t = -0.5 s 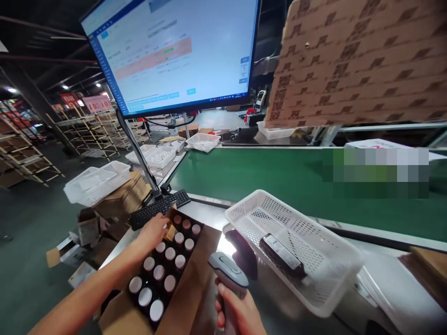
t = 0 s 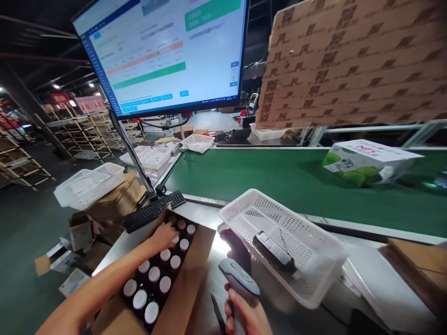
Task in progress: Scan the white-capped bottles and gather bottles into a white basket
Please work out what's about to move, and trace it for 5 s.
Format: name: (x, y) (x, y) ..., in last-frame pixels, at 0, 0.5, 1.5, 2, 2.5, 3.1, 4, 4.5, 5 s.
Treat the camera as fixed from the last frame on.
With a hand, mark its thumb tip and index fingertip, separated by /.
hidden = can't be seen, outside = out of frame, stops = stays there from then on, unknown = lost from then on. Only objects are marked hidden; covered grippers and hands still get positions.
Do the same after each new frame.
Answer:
gray barcode scanner: (222, 273) (221, 274) (220, 268) (238, 283) (242, 285) (227, 279) (231, 281) hidden hidden
white-capped bottle with red label: (175, 239) (166, 229) (154, 250) (175, 236) hidden hidden hidden hidden (172, 240)
white-capped bottle with red label: (184, 247) (184, 247) (184, 247) (184, 247) (183, 245) (172, 242) (169, 244) (183, 244) (183, 246)
left hand: (171, 247)/(177, 236) (148, 228)/(154, 220) (135, 239)/(149, 238) (165, 233)/(174, 230) (180, 251)/(189, 239) (155, 237)/(154, 222) (166, 220)/(158, 224) (183, 243)/(184, 232) (165, 263)/(176, 252)

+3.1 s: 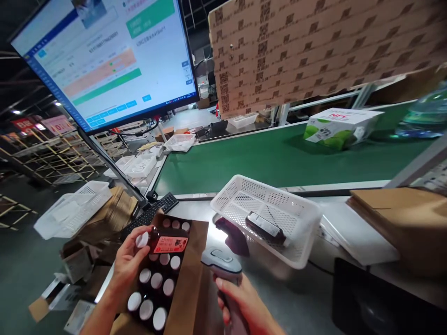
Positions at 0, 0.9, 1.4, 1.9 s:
white-capped bottle with red label: (165, 244) (163, 247) (181, 243) (181, 245)
left hand: (148, 243)/(145, 229) (156, 224)/(150, 230) (180, 242)/(180, 231) (166, 267)/(175, 253)

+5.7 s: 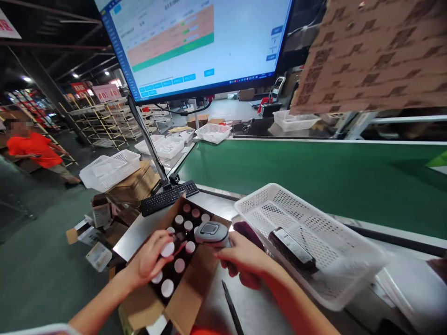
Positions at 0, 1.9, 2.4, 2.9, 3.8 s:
gray barcode scanner: (212, 234) (204, 244) (214, 250) (224, 255) hidden
white-capped bottle with red label: hidden (186, 264) (163, 250) (169, 236) (170, 234)
left hand: (168, 247)/(173, 237) (198, 320)/(200, 321) (145, 256)/(141, 246) (160, 233)/(167, 224) (153, 246)/(164, 250)
right hand: (215, 257)/(216, 254) (212, 267)/(213, 263) unknown

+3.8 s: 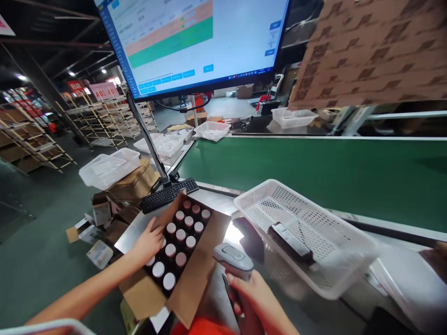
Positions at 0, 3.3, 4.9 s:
gray barcode scanner: hidden (206, 263) (225, 254)
white-capped bottle with yellow label: (181, 261) (166, 250) (181, 261)
left hand: (156, 242)/(166, 245) (148, 265)/(158, 270) (178, 268)/(188, 250)

